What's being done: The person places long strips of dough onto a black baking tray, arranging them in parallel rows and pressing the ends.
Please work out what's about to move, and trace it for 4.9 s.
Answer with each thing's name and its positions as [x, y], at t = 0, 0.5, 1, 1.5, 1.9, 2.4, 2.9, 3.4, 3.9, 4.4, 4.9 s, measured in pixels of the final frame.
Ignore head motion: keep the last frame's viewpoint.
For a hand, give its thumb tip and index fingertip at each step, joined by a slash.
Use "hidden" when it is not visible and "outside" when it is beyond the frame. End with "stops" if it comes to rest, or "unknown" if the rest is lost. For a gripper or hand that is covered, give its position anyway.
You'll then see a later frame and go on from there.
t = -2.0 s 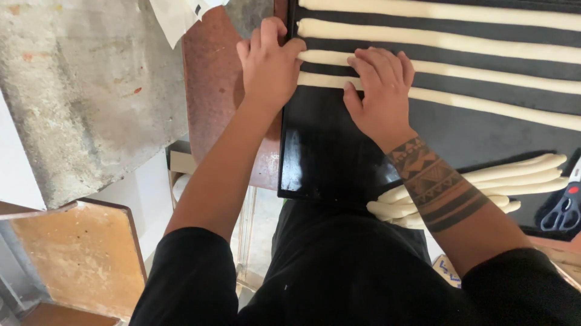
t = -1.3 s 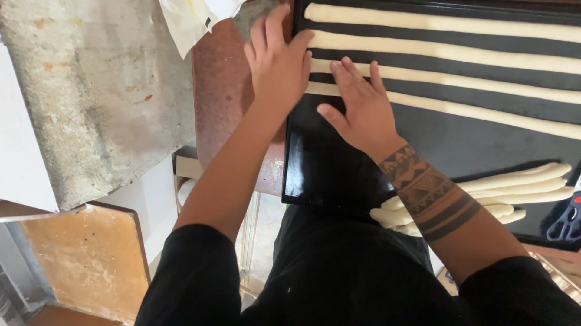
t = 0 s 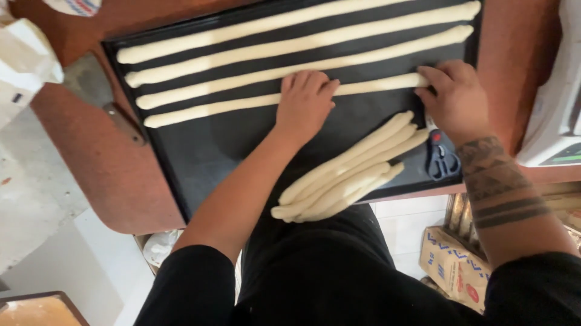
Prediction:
scissors with blue and red handles: [438, 148] [438, 148] [438, 148] [438, 148] [438, 148] [438, 148] [438, 148] [438, 148] [438, 148] [435, 138] [497, 112]
long dough strip: [290, 96] [323, 87] [337, 85] [328, 86] [328, 87] [328, 87] [324, 87] [320, 87] [311, 86] stops
left hand: [328, 99]/[333, 86] [395, 85]/[405, 65] [448, 74]/[462, 59] [450, 91]/[459, 61] [437, 67]/[447, 41] [448, 76]/[461, 40] [435, 98]/[445, 57] [370, 114]/[368, 77] [210, 132]/[185, 108] [254, 179]/[253, 163] [296, 188]/[290, 179]
right hand: [422, 90]/[423, 68] [452, 69]/[449, 56] [475, 59]/[472, 54] [468, 64]/[470, 58] [465, 45]/[469, 34] [486, 45]/[474, 26] [441, 84]/[455, 48] [387, 104]/[400, 64] [432, 104]/[431, 92] [425, 156]/[448, 138] [488, 130]/[505, 116]

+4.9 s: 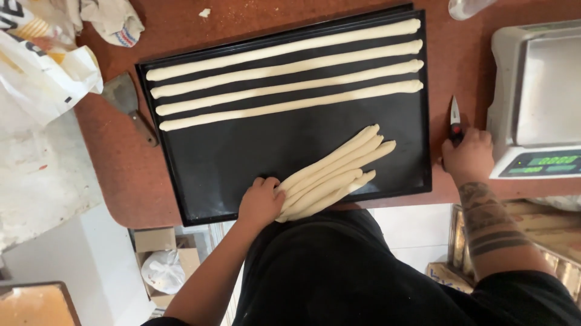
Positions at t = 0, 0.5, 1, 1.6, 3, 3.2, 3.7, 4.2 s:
scissors with blue and red handles: [456, 129] [454, 142] stops
long dough strip: [325, 161] [321, 164] [326, 159] [228, 216] [287, 128] [287, 128] [283, 126] [278, 126]
left hand: [280, 191]/[276, 184] [290, 206]/[276, 201] [298, 193]/[292, 183] [263, 196]/[265, 187] [194, 150]/[187, 143] [190, 148]/[192, 138] [174, 143]/[176, 134] [172, 151]/[171, 138]
right hand: [450, 144]/[465, 133] [363, 150]/[370, 134] [368, 145]/[363, 133] [208, 230]/[194, 217] [369, 125]/[375, 104] [273, 133]/[268, 119] [238, 133]/[228, 128] [237, 133]/[224, 123]

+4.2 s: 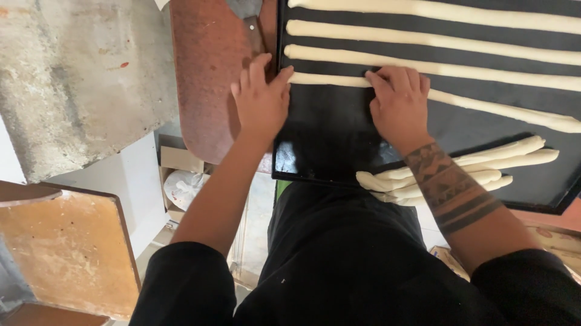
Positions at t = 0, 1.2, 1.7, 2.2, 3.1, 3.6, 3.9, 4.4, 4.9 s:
long dough strip: [445, 69] [445, 69] [445, 69] [445, 69] [445, 69] [449, 71] [467, 74] stops
long dough strip: [431, 94] [424, 96] [425, 95] [443, 95] [449, 93] [447, 94] [447, 94] [456, 91] [451, 100]
left hand: [282, 87]/[290, 70] [463, 108]/[481, 103] [504, 103]/[524, 101] outside [564, 153]/outside outside [575, 138]/outside [437, 124]/[434, 86] [426, 131]/[438, 96]
right hand: [381, 90]/[370, 73] [552, 131]/[561, 111] [573, 121]/outside outside outside outside outside [490, 137]/[541, 94] [424, 126]/[444, 91]

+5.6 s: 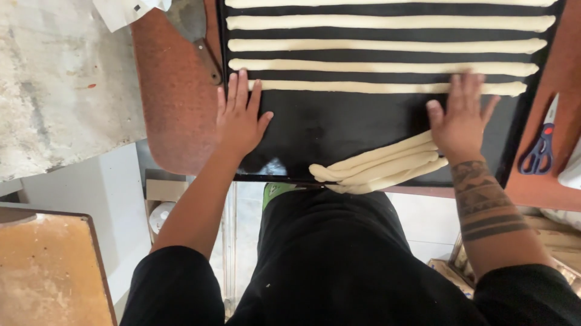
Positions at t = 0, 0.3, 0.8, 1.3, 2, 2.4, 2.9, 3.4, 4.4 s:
long dough strip: [386, 151] [386, 151] [382, 151] [324, 169] [309, 178] [371, 113] [360, 122] [355, 110] [346, 107]
left hand: [273, 111]/[259, 81] [296, 127]/[292, 112] [341, 180]/[329, 170] [344, 173]/[335, 165] [327, 167]/[324, 155] [294, 151]/[289, 150] [249, 128]/[252, 122] [259, 126]/[248, 115] [239, 111]/[234, 98]
right hand: [431, 105]/[452, 81] [476, 109]/[470, 99] [421, 156]/[432, 143] [340, 184]/[335, 164] [362, 175]/[346, 163] [463, 106]/[449, 116] [447, 132]/[462, 129] [461, 133]/[457, 107] [339, 112]/[335, 102]

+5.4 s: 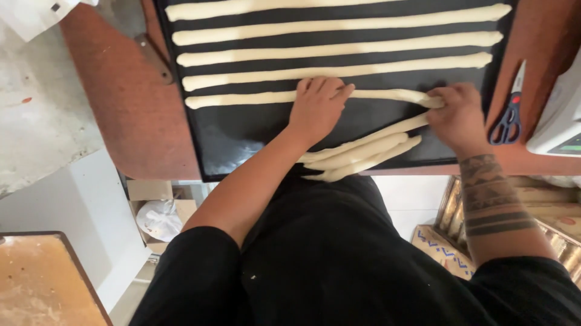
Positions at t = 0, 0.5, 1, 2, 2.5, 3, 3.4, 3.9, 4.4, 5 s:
long dough strip: [318, 95] [304, 95] [303, 96] [303, 97] [337, 75] stops
long dough strip: [359, 143] [359, 143] [359, 143] [359, 143] [359, 143] [359, 143] [359, 143] [359, 143] [359, 143] [353, 132]
left hand: [337, 100]/[349, 89] [391, 94]/[401, 87] [423, 87]/[425, 85] [455, 126]/[473, 89] [457, 112]/[470, 88] [463, 106]/[488, 71] [422, 102]/[430, 66] unknown
right hand: [435, 109]/[432, 93] [432, 81]/[442, 81] [471, 88]/[476, 81] [472, 99]/[482, 78] [484, 63]/[485, 59] [482, 73]/[482, 56] [482, 72]/[484, 49] [488, 74]/[492, 49] [472, 72]/[490, 56] [426, 131]/[427, 108]

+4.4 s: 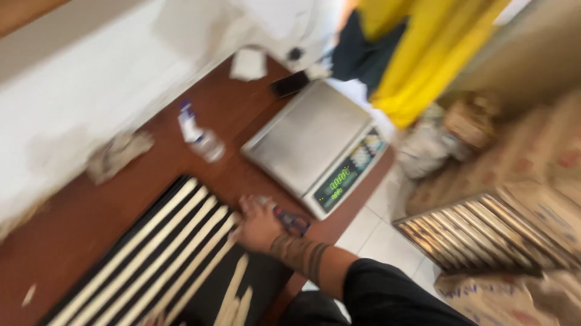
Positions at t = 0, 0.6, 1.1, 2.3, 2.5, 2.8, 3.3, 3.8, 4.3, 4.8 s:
long dough strip: [232, 290] outside outside outside outside outside outside outside outside outside
left hand: [192, 309]/[181, 293] outside outside outside outside outside outside outside outside outside
right hand: [228, 235]/[237, 214] [257, 277]/[243, 264] outside/[206, 311] [242, 315]/[249, 302] [250, 316]/[252, 300] outside outside [188, 319]/[195, 322] [231, 282]/[225, 275] outside

